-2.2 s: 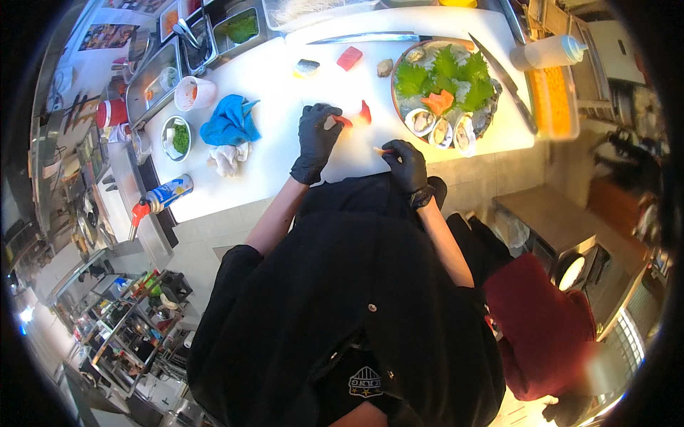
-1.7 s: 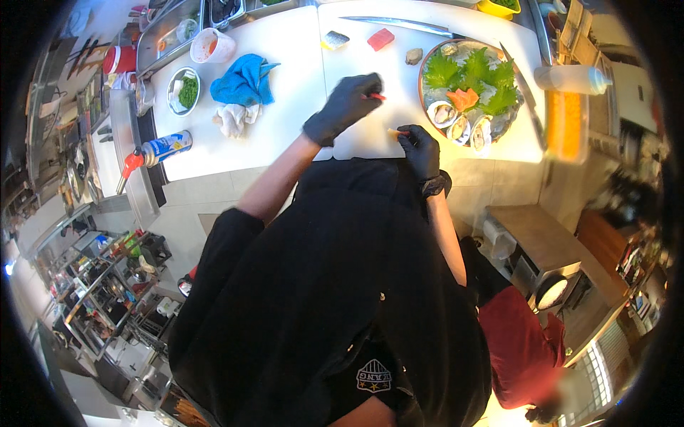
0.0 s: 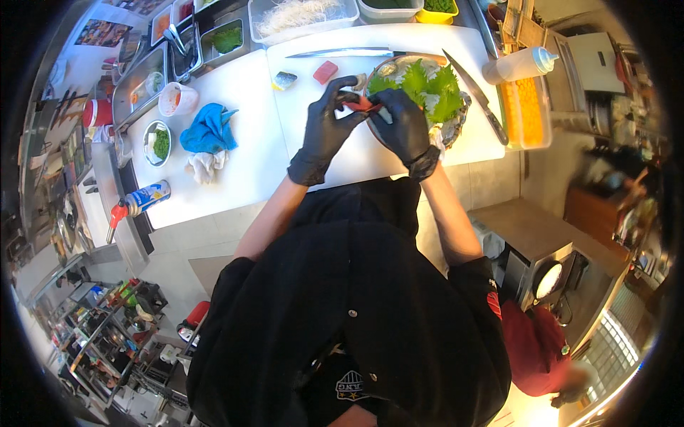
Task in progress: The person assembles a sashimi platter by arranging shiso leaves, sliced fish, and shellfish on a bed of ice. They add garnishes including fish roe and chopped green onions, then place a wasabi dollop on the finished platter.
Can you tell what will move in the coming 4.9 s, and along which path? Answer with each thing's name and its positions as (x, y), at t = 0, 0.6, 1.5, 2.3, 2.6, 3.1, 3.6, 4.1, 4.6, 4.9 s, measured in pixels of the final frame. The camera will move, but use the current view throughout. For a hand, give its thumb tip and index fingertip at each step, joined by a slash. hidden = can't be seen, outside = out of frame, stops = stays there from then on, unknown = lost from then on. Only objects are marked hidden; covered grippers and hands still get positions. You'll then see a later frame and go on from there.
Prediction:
red-tipped surf clam slices: (362, 106) (370, 90) (381, 87) stops
red tuna slices: (325, 72) (325, 72) (325, 72) (325, 72) (325, 72) (325, 72) (325, 72) (326, 121) (324, 125) (308, 116)
left hand: (365, 114)/(353, 84) (369, 96)/(361, 71) (384, 98)/(375, 61) (382, 133)/(383, 119) (386, 135)/(382, 112) (384, 140)/(385, 115) (323, 95)/(298, 66) (324, 131)/(328, 110) (311, 139)/(312, 130) (314, 119)/(318, 110)
right hand: (373, 114)/(374, 101) (373, 137)/(379, 111) (384, 141)/(385, 127) (404, 158)/(406, 149) (405, 158)/(407, 147) (413, 159)/(410, 149) (409, 154)/(413, 143) (339, 164)/(341, 144) (324, 129)/(326, 118) (312, 134)/(313, 110)

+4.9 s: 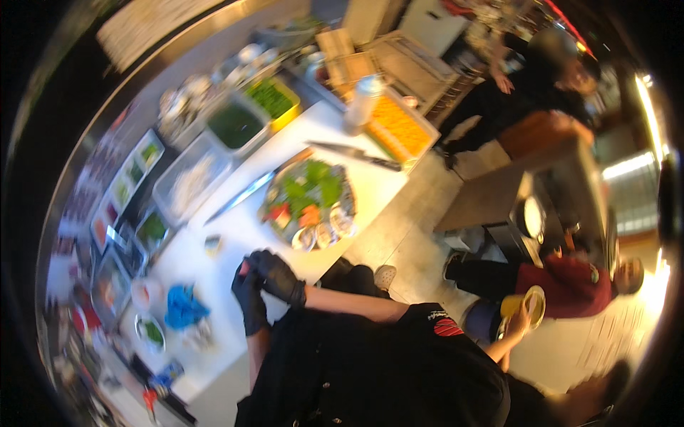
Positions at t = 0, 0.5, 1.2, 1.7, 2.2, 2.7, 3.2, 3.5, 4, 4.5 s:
red tuna slices: (245, 268) (289, 236) (339, 199) (337, 177) (333, 217) (303, 201) (290, 193) (291, 204) (297, 200) (295, 197)
left hand: (251, 267)/(250, 257) (284, 240)/(284, 226) (328, 202)/(323, 188) (329, 186)/(321, 172) (338, 224)/(325, 215) (305, 214)/(291, 196) (286, 199)/(280, 179) (287, 209)/(279, 190) (301, 206)/(289, 186) (290, 207)/(279, 191)
right hand: (257, 278)/(246, 260) (283, 251)/(289, 226) (336, 212)/(349, 190) (332, 189)/(334, 173) (337, 227)/(333, 204) (307, 215)/(296, 188) (291, 193)/(278, 179) (294, 204)/(281, 191) (303, 196)/(291, 186) (306, 188)/(296, 178)

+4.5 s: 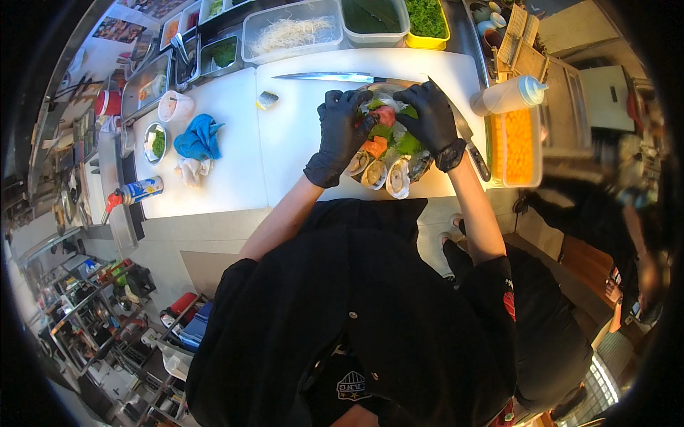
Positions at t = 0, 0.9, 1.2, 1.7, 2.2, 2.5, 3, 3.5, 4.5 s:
left hand: (371, 118)/(372, 96) (370, 99)/(385, 96) (374, 107)/(387, 100) (385, 105)/(388, 95) (387, 103)/(388, 83) (377, 118)/(380, 90) (374, 119)/(374, 102) (372, 117)/(394, 103) (384, 124)/(397, 85)
right hand: (399, 114)/(399, 98) (376, 120)/(383, 100) (381, 127)/(385, 109) (384, 127)/(389, 115) (392, 115)/(398, 101) (398, 109)/(401, 92) (395, 108)/(400, 101) (398, 106)/(393, 91) (394, 113)/(393, 104)

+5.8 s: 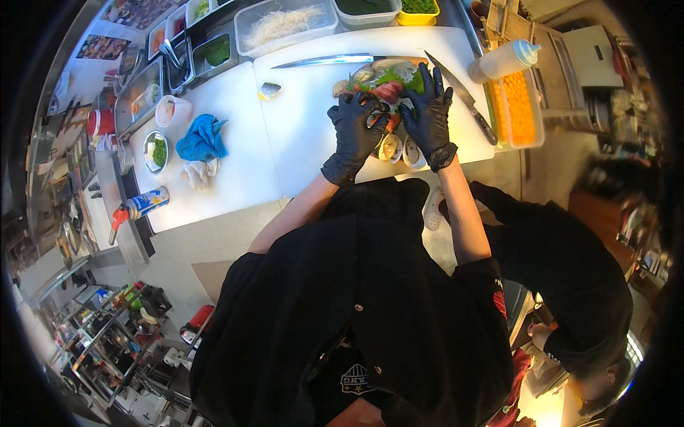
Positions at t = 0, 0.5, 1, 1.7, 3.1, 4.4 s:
beige shellfish slices: (340, 89) (331, 103) (324, 116) (319, 129) (309, 133) (420, 88)
left hand: (387, 118)/(383, 106) (351, 94)/(352, 82) (325, 123)/(330, 116) (316, 137)/(315, 123) (309, 137)/(312, 128) (414, 93)/(410, 84)
right hand: (404, 106)/(402, 91) (346, 179)/(343, 173) (337, 167)/(337, 160) (326, 136)/(327, 124) (314, 137)/(316, 128) (421, 87)/(413, 77)

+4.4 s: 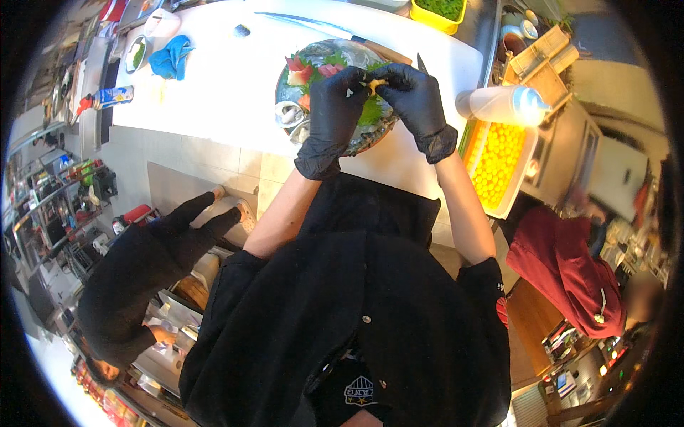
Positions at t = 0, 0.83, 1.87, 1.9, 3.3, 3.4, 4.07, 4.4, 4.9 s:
silver and yellow herring slices: (243, 30) (243, 30) (243, 30) (243, 30) (254, 88) (256, 90) (242, 104) (319, 122) (367, 113)
left hand: (364, 88)/(365, 76) (368, 82)/(368, 75) (221, 60)/(216, 42) (226, 59)/(221, 37) (251, 90)/(254, 76) (250, 91)/(254, 79) (237, 112)/(243, 91) (305, 131)/(316, 106) (352, 117)/(367, 98)
right hand: (380, 85)/(376, 71) (391, 79)/(385, 67) (398, 114)/(425, 102) (396, 120)/(424, 109) (250, 101)/(256, 90) (251, 103)/(256, 92) (241, 116)/(248, 101) (329, 132)/(341, 114) (376, 118)/(379, 93)

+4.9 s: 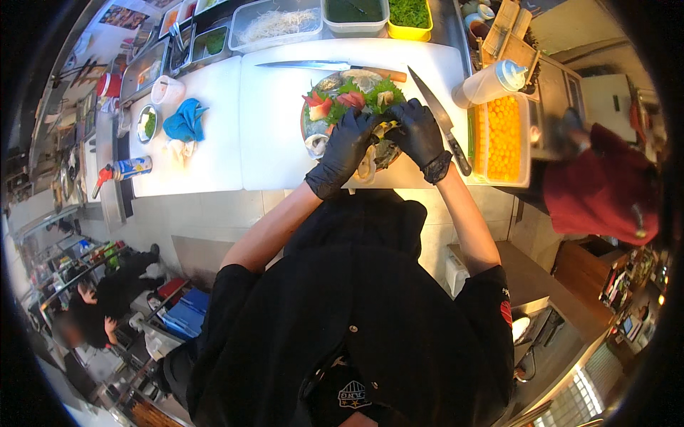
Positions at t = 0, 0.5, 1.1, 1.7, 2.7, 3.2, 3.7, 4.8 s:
small metal spoon: hidden hidden hidden hidden hidden hidden (300, 155) (499, 126)
left hand: (373, 136)/(382, 115) (373, 137)/(367, 103) (340, 128)/(328, 96) (314, 152)/(324, 149) (187, 53)/(184, 49) (165, 61)/(161, 59) (276, 161)/(279, 155) (297, 144)/(294, 134)
right hand: (393, 132)/(389, 109) (388, 132)/(383, 110) (407, 129)/(413, 109) (438, 126)/(419, 123) (281, 123)/(282, 104) (290, 139)/(296, 120) (313, 172)/(316, 146) (502, 130)/(501, 137)

